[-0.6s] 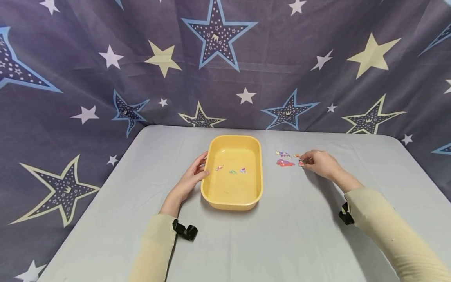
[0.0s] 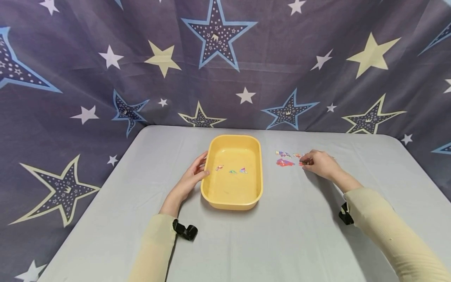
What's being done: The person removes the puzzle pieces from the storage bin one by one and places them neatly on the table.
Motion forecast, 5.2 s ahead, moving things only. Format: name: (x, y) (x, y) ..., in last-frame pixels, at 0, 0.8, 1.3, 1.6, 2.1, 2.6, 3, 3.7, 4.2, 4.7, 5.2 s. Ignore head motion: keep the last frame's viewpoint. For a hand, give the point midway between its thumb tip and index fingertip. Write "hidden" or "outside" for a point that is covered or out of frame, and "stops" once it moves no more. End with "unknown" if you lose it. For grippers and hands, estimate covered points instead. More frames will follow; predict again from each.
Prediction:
right hand: (297, 164) (282, 157) (270, 153) (260, 152) (243, 153) (225, 158) (219, 163) (216, 171) (216, 172) stops

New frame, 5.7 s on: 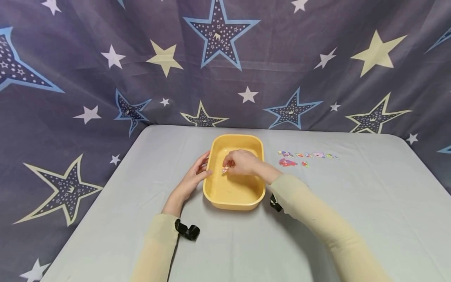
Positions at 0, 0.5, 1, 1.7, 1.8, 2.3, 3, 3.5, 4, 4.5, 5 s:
pink and yellow puzzle piece: (225, 170) (232, 163) (248, 158) (270, 155) (275, 155) (295, 156) (310, 161) (315, 164) (315, 164) hidden hidden
right hand: (223, 169) (229, 163) (244, 159) (265, 154) (270, 155) (289, 156) (305, 159) (310, 163) (311, 164) (302, 158) (282, 153)

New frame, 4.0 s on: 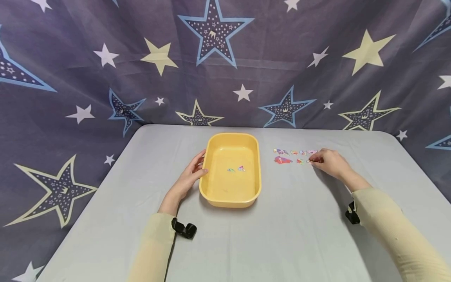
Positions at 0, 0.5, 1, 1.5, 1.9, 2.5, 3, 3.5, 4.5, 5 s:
right hand: (306, 162) (297, 156) (278, 150) (255, 148) (238, 154) (234, 167) (237, 170) (236, 170) (241, 170) (238, 168)

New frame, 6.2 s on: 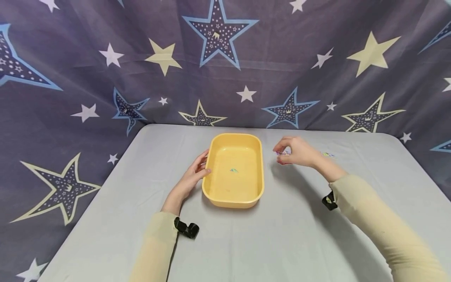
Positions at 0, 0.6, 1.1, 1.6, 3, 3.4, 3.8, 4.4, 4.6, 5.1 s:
purple puzzle piece: (278, 154) (304, 157) (316, 159) (323, 163) hidden (326, 164) stops
right hand: (271, 154) (299, 156) (311, 158) (317, 163) (280, 156) (265, 156) (249, 155) (231, 163) (228, 167) (229, 173)

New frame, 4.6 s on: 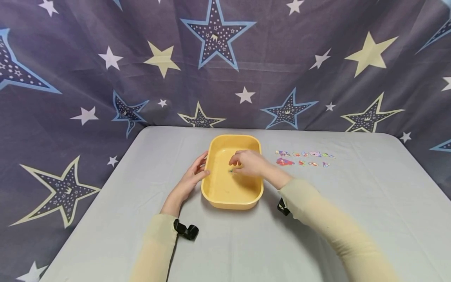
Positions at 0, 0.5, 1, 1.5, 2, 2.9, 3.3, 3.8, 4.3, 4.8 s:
green puzzle piece: (233, 171) (233, 171) (234, 173) (234, 174) (233, 174) (251, 158) (270, 155) (293, 155) (311, 158) (325, 159)
right hand: (227, 168) (228, 174) (231, 175) (232, 175) (229, 173) (246, 157) (263, 154) (287, 154) (305, 156) (319, 158)

